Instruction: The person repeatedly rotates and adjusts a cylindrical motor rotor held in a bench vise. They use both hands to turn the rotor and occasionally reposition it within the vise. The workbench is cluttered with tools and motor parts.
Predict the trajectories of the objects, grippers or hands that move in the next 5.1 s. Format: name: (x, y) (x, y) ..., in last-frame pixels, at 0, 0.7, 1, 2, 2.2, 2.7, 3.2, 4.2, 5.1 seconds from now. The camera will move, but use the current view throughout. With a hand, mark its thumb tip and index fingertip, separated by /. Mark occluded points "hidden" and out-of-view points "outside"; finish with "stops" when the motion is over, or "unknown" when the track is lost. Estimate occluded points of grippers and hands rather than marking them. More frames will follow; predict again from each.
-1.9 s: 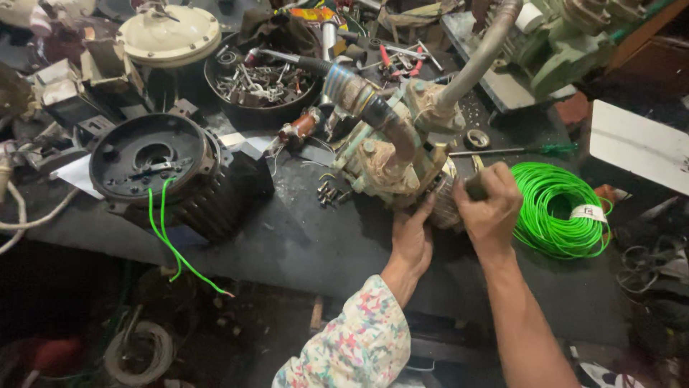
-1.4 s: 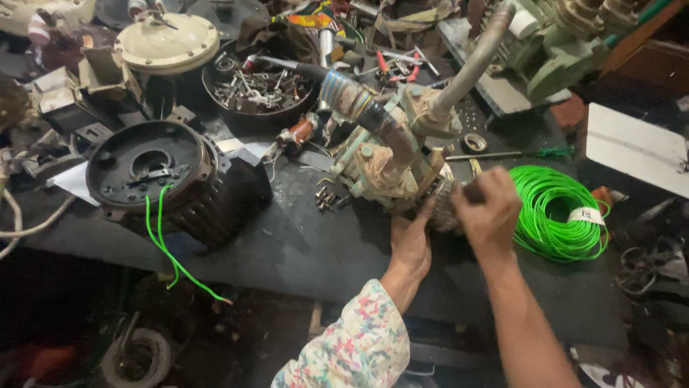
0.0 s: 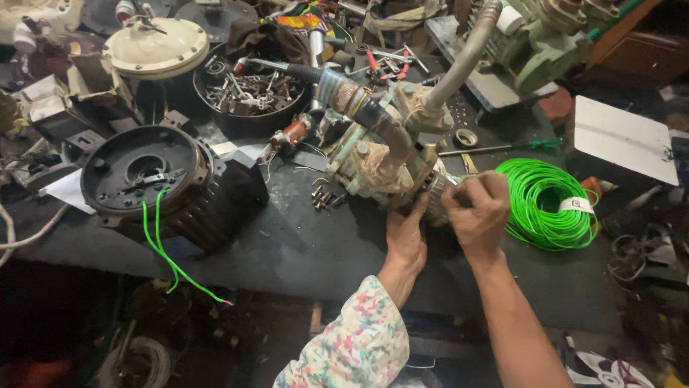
green pump assembly with pipes and exposed rotor: (394, 156) (396, 153) (400, 150) (402, 160) (402, 160) (399, 159) (395, 159) (409, 154) (413, 154)
small dark piece of sandpaper: (462, 198) (527, 230) (530, 231) hidden hidden hidden hidden hidden hidden
left hand: (426, 200)/(414, 181) (459, 259)/(422, 208) (444, 226)/(467, 185) (423, 278)/(428, 235) (419, 280)/(422, 244) (398, 265)/(401, 237) (383, 255)/(374, 219) (411, 108)/(396, 114) (411, 106)/(395, 110)
right hand: (444, 192)/(459, 198) (506, 215)/(521, 216) (508, 215)/(521, 217) (504, 222)/(513, 215) (510, 219)/(521, 208) (418, 226)/(448, 170) (423, 214)/(437, 168) (426, 188)/(431, 172) (442, 183)/(450, 163)

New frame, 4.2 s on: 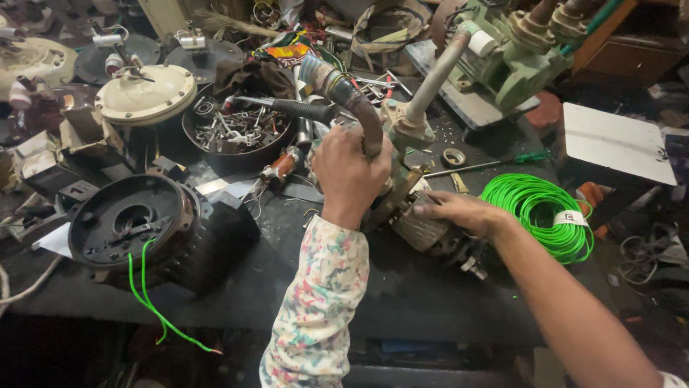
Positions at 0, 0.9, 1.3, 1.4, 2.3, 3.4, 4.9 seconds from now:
green pump assembly with pipes and exposed rotor: (390, 181) (393, 181) (369, 175) (354, 176) (334, 185) (331, 177) (376, 169)
left hand: (385, 138)/(371, 145) (385, 136)/(370, 140) (374, 163)/(361, 160) (376, 171)/(363, 166) (372, 200)/(363, 179) (346, 185)/(339, 163) (360, 127)/(351, 106)
right hand: (413, 211)/(419, 191) (429, 204)/(436, 182) (368, 56)/(371, 16) (313, 46)/(318, 19) (307, 22)/(298, 2) (311, 9)/outside (399, 246)/(416, 174)

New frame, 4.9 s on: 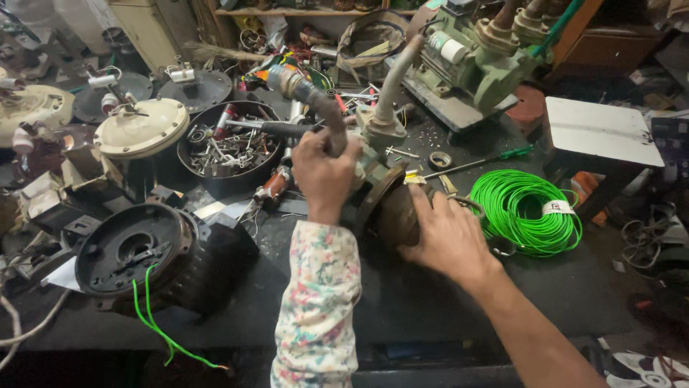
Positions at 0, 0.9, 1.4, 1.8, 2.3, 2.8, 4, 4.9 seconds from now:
green pump assembly with pipes and exposed rotor: (375, 181) (360, 176) (355, 175) (354, 173) stops
dirty brown rag: (399, 216) (418, 194) (419, 261) (417, 260) (444, 238) (385, 204) (421, 184) (428, 210)
left hand: (355, 142)/(345, 123) (319, 138)/(320, 130) (309, 128)/(315, 120) (309, 129)/(315, 122) (306, 130)/(313, 124) (305, 129)/(313, 124) (305, 125)/(314, 125) (303, 120)/(313, 121)
right hand: (404, 252)/(415, 181) (435, 207)/(426, 193) (404, 194)/(375, 200) (392, 181)/(359, 189) (418, 202)/(416, 222) (384, 220)/(390, 187) (424, 208)/(420, 200) (408, 267)/(430, 222)

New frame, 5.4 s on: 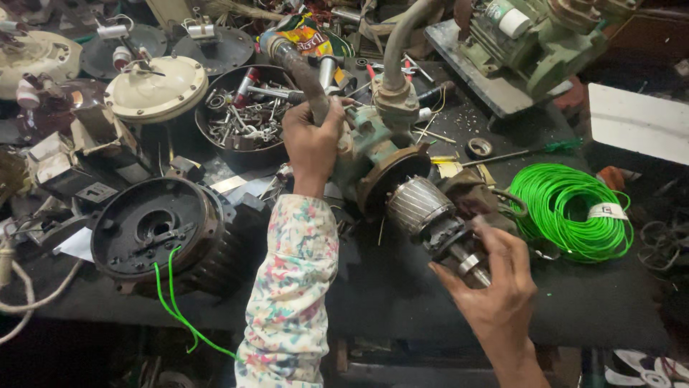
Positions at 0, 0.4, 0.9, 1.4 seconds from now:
right hand: (434, 266)/(481, 221) (428, 265)/(494, 207) (331, 291)/(348, 230) (321, 297)/(297, 247)

